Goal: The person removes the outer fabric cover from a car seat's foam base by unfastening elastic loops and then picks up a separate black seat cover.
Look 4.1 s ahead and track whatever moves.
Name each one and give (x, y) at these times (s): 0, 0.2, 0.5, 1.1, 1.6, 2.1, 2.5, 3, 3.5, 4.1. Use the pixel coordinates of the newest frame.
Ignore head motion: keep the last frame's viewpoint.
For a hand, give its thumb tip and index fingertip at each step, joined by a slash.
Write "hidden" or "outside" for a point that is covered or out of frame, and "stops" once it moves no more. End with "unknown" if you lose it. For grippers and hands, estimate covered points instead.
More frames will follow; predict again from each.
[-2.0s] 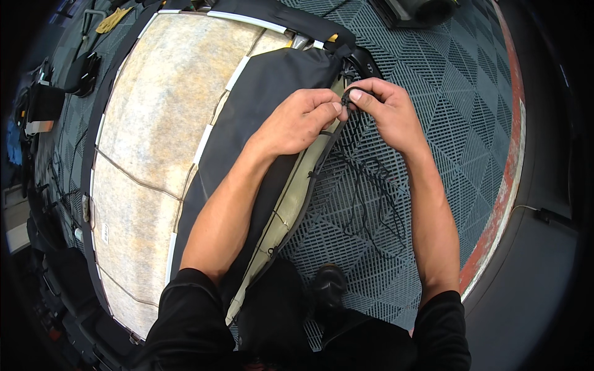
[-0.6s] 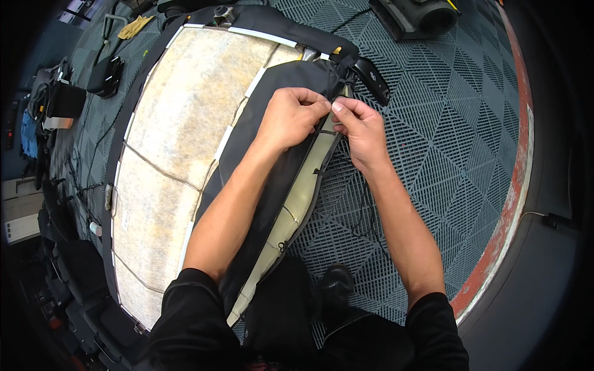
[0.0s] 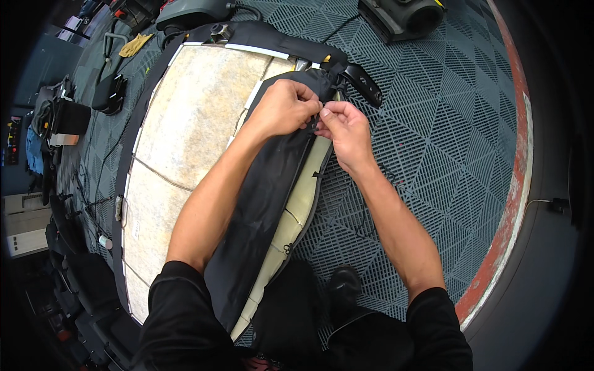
thin black elastic cord: (319, 111) (317, 112) (318, 110) (320, 114) (323, 114) (321, 110) (321, 119) (324, 112) (319, 123) (216, 163)
left hand: (318, 104)/(313, 108) (316, 103)/(312, 106) (315, 103)/(309, 107) (317, 109)/(313, 112) (321, 107)/(316, 111) (320, 102)/(317, 110) (312, 114)/(306, 112) (316, 115)/(316, 108) (300, 130)/(295, 131) (41, 275)/(47, 255)
right hand: (323, 109)/(322, 109) (318, 111)/(319, 108) (318, 113)/(317, 109) (325, 113)/(323, 112) (322, 114)/(324, 112) (319, 114)/(320, 111) (325, 121)/(323, 114) (328, 120)/(323, 115) (332, 124)/(331, 119) (347, 135)/(370, 101)

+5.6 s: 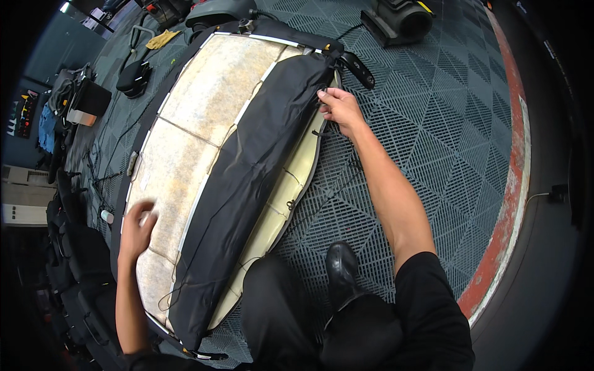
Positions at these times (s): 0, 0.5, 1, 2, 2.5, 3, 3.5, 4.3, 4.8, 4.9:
thin black elastic cord: (237, 172) (325, 95) (326, 96) (214, 237) (223, 254) (296, 184) (460, 247) (467, 266) hidden hidden
left hand: (156, 216)/(154, 205) (322, 91)/(315, 87) (330, 76)/(325, 107) (195, 196)/(200, 195) (207, 305)/(207, 306) outside outside outside (70, 339)/(74, 336) unknown
right hand: (321, 93)/(320, 95) (333, 94)/(328, 95) (322, 96)/(319, 98) (231, 240)/(229, 237) (282, 153)/(261, 163) (321, 123)/(323, 125) (542, 170)/(542, 168) unknown

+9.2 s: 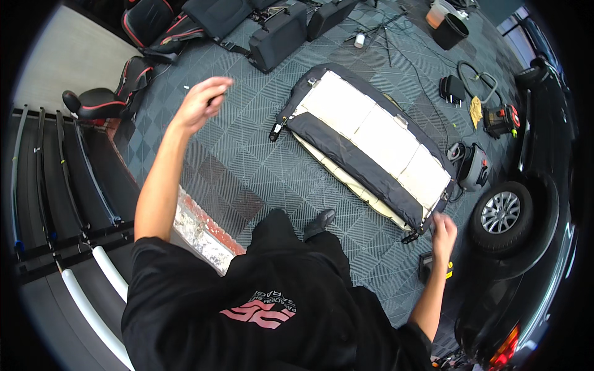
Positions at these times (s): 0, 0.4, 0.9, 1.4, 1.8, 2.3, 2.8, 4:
thin black elastic cord: (311, 158) (218, 177) hidden hidden hidden hidden hidden hidden
folding fabric car bench seat: (369, 147) (369, 147) (369, 147) (359, 147) (362, 134) (379, 115) (380, 113) (380, 107)
black leather seat cover with red trim and cream lining: (348, 183) (348, 183) (348, 183) (348, 183) (343, 153) (353, 112) (340, 77) (337, 78)
left hand: (225, 90)/(233, 87) (174, 187)/(173, 191) (263, 146)/(256, 139) (280, 134)/(275, 132) (295, 99)/(278, 94) (322, 55)/(312, 54) (331, 37)/(323, 48) (299, 53)/(299, 56)
right hand: (434, 218)/(430, 224) (396, 237)/(404, 238) (308, 156)/(306, 168) (342, 160)/(337, 173) (316, 150)/(327, 144) (324, 111)/(324, 109) (334, 63)/(348, 47) (333, 64)/(348, 47)

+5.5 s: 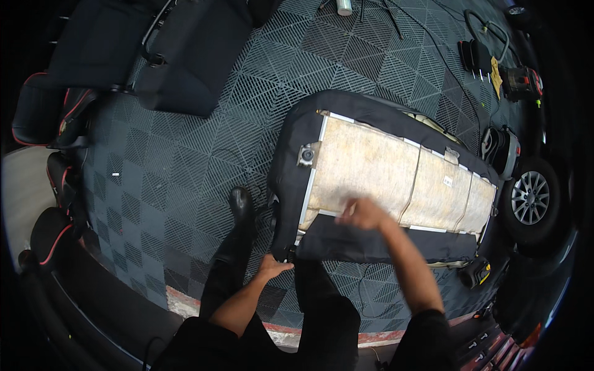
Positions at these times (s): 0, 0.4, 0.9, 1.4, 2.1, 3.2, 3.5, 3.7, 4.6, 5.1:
folding fabric car bench seat: (390, 181) (380, 181) (387, 177) (410, 244) (396, 297) (406, 336) (400, 347) (383, 331) (376, 289) (375, 303)
black leather seat cover with red trim and cream lining: (432, 125) (425, 124) (395, 106) (395, 106) (403, 212) (413, 239) (420, 268) (397, 264) (365, 334) (355, 342)
left hand: (293, 266)/(283, 259) (284, 266)/(277, 256) (276, 137)/(277, 139) (293, 220)/(287, 226) (286, 228)/(271, 192) (354, 175)/(340, 166) (320, 230)/(311, 220) (313, 218)/(307, 208) (267, 335)/(279, 336) (318, 304)/(343, 289)
right hand: (341, 214)/(346, 202) (344, 97)/(363, 98) (361, 145)/(382, 121) (353, 317)/(377, 273) outside (304, 370)/outside (299, 364)/(313, 367) (295, 356)/(302, 355) (301, 321)/(299, 312) outside

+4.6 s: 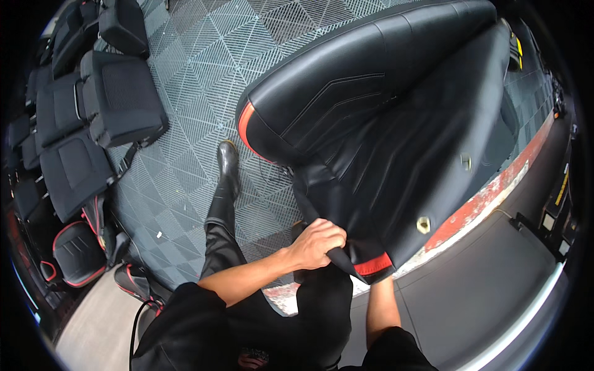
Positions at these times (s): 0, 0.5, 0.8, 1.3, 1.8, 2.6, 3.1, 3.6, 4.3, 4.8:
folding fabric car bench seat: (381, 107) (374, 109) (373, 101) (362, 107) (378, 111) (389, 107) (391, 103) (394, 95) stops
black leather seat cover with red trim and cream lining: (418, 162) (405, 177) (411, 165) (401, 154) (422, 148) (439, 160) (472, 151) (498, 136) (513, 102) (528, 117)
left hand: (327, 253)/(337, 246) (325, 168)/(317, 122) (301, 119)/(283, 73) (310, 136)/(299, 90) (299, 125)/(287, 82) (305, 137)/(290, 93) (310, 130)/(273, 83) (346, 121)/(291, 104) (379, 52)/(367, 39) (477, 63)/(461, 63)
right hand: (362, 216)/(360, 211) (475, 243)/(474, 239) (299, 186)/(322, 157) (330, 172)/(332, 168) (401, 166)/(405, 161) (389, 161)/(394, 159) (403, 165)/(409, 157) (441, 144)/(441, 144) (480, 169)/(483, 175) (481, 118)/(488, 132)

